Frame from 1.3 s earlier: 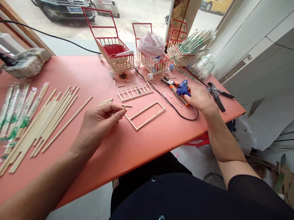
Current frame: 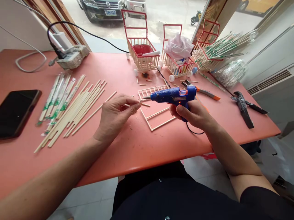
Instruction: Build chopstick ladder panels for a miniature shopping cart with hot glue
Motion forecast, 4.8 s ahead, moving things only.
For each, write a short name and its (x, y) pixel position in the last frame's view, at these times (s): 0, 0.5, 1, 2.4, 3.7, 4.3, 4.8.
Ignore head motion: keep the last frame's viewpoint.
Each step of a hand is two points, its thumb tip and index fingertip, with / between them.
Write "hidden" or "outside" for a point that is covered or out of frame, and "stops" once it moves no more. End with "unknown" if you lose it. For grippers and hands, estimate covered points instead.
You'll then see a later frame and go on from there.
left hand: (143, 105)/(139, 105) (143, 106)/(141, 105) (142, 106)/(141, 105) (146, 106)/(145, 109) stops
right hand: (173, 106)/(174, 116) (171, 108)/(176, 118) (171, 108)/(176, 117) (172, 111)/(176, 116) stops

